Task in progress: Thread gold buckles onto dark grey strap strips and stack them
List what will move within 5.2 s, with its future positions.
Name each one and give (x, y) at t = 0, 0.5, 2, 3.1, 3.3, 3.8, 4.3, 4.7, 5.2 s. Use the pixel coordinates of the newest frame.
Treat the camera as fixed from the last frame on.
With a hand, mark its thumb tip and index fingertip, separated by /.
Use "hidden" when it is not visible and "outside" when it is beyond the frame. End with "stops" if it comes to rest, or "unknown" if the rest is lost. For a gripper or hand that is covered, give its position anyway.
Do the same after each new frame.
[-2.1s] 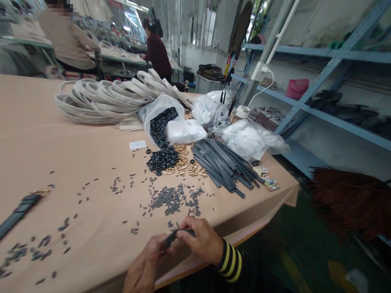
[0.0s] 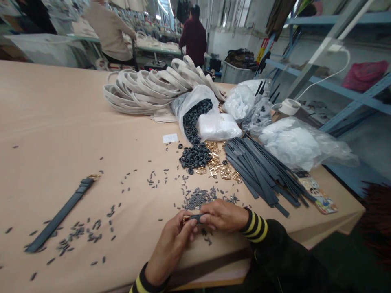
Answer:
dark grey strap strip: (200, 217) (199, 209) (213, 219) (212, 215) (210, 211) (215, 216) (217, 222) (218, 242) (221, 252)
gold buckle: (186, 218) (182, 215) (193, 235) (194, 237) (195, 237) (195, 242) (195, 248) (184, 246) (192, 251)
small dark keeper loop: hidden hidden (209, 232) (208, 229) (207, 230) (206, 234) (207, 244) (205, 245) (212, 253)
left hand: (195, 220)/(195, 227) (190, 213)/(189, 224) (205, 251)/(201, 261) (208, 249)/(207, 262) (206, 251)/(208, 260) (209, 257)/(214, 256) (213, 267)/(211, 272) (204, 262)/(199, 273) (215, 268)/(209, 276)
right hand: (202, 223)/(208, 230) (188, 171)/(189, 170) (216, 248)/(214, 240) (217, 248)/(212, 241) (212, 255)/(211, 241) (211, 264)/(216, 258) (215, 263)/(214, 267) (234, 260)/(230, 255) (229, 272)/(234, 287)

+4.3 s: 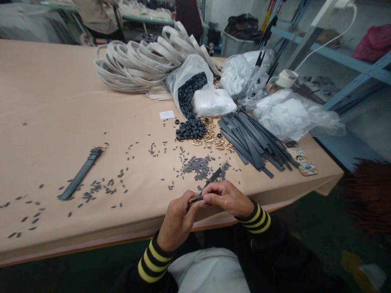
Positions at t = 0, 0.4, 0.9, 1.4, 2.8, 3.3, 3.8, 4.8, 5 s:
dark grey strap strip: (210, 182) (210, 196) (212, 203) (209, 204) (168, 185) (126, 180) (66, 173) stops
dark grey strap strip: hidden hidden hidden hidden hidden hidden (226, 159) (215, 199) (212, 206)
gold buckle: (191, 200) (182, 200) (189, 202) (192, 203) hidden hidden (85, 145) stops
small dark keeper loop: (200, 197) (199, 199) (204, 203) (203, 204) hidden hidden (81, 149) stops
left hand: (202, 202)/(201, 206) (195, 199)/(192, 207) (203, 203)/(200, 209) (204, 206)/(200, 212) unknown
right hand: (203, 198)/(203, 203) (218, 198)/(217, 197) (214, 205)/(217, 213) (211, 206)/(219, 213) (164, 188)/(162, 196) (235, 142)/(235, 140) (218, 153)/(219, 155) (214, 175)/(216, 176) (200, 191)/(206, 195)

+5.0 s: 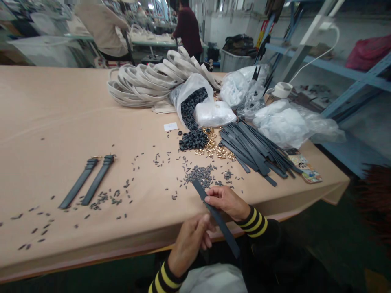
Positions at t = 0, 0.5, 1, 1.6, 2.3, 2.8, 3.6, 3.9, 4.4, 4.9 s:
dark grey strap strip: (216, 216) (214, 220) (213, 215) (209, 206) (207, 210) (201, 207) (205, 201) (224, 191) (224, 191) (213, 188)
small dark keeper loop: hidden hidden hidden hidden hidden hidden hidden hidden (189, 156) (202, 184)
left hand: (211, 217)/(215, 231) (191, 194)/(190, 199) (192, 196)/(190, 202) (187, 199)/(185, 198) (186, 197)/(182, 197) (186, 196)/(182, 197) (196, 194)/(199, 203) (176, 158)/(184, 152) (188, 155)/(187, 160) (202, 185)/(198, 188)
right hand: (203, 200)/(209, 204) (200, 207)/(203, 209) (200, 206)/(201, 207) (203, 211)/(199, 203) (204, 214)/(198, 205) (203, 209)/(196, 206) (202, 199)/(202, 202) (211, 180)/(211, 183) (210, 177)/(210, 184) (212, 189)/(216, 197)

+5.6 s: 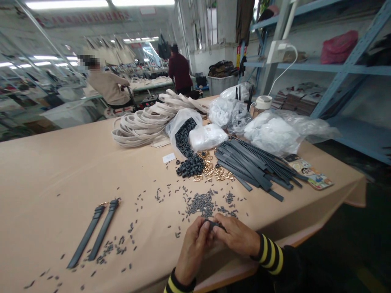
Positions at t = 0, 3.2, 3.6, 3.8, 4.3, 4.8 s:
dark grey strap strip: (217, 227) (201, 257) (203, 251) (198, 251) (203, 247) (204, 247)
left hand: (211, 223)/(211, 233) (209, 255)/(211, 256) (203, 251)/(210, 263) (204, 245)/(210, 258) (204, 244)/(210, 256) (208, 247)/(211, 257)

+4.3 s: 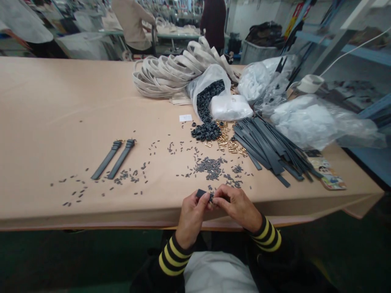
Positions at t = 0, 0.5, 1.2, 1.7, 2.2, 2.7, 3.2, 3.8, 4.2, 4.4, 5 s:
dark grey strap strip: (206, 196) (208, 196) (209, 197) (213, 204) (214, 211) (215, 198) (222, 170) (213, 166) (219, 170) (221, 175) (225, 178)
gold buckle: (211, 199) (214, 200) (212, 197) (211, 202) (206, 204) (202, 193) (200, 172) (197, 170) (199, 178) (200, 182) (205, 190)
small dark keeper loop: hidden hidden hidden hidden hidden hidden hidden (219, 153) (214, 173) (216, 179) (213, 188)
left hand: (209, 194)/(211, 204) (212, 196)/(212, 205) (211, 198)/(210, 199) (208, 203)/(210, 199) (210, 206)/(204, 208) (211, 195)/(213, 201) (209, 173)/(206, 182) (204, 169)/(203, 178) (207, 178)/(207, 186) (208, 182)/(207, 191) (211, 191)/(215, 198)
right hand: (215, 200)/(216, 204) (215, 202)/(219, 196) (212, 201)/(218, 203) (212, 205)/(217, 208) (215, 210)/(216, 214) (218, 202)/(215, 204) (228, 150)/(226, 152) (220, 153)/(220, 152) (216, 176)/(216, 173) (218, 182)/(218, 178) (215, 193)/(213, 190)

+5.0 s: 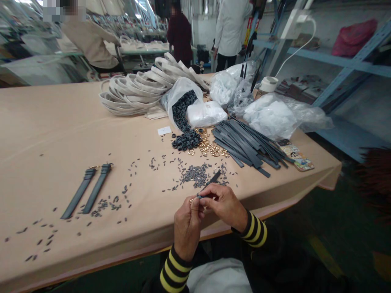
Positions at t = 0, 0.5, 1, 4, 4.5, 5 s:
dark grey strap strip: (209, 184) (208, 199) (215, 202) hidden hidden (190, 218)
small dark keeper loop: hidden (205, 200) (215, 202) hidden hidden hidden
small dark keeper loop: (199, 196) (201, 201) (210, 203) hidden hidden (187, 217)
left hand: (197, 201)/(203, 206) (200, 201)/(199, 210) (208, 202)/(206, 209) unknown
right hand: (201, 201)/(199, 199) (209, 195)/(205, 188) (220, 205)/(223, 212) unknown

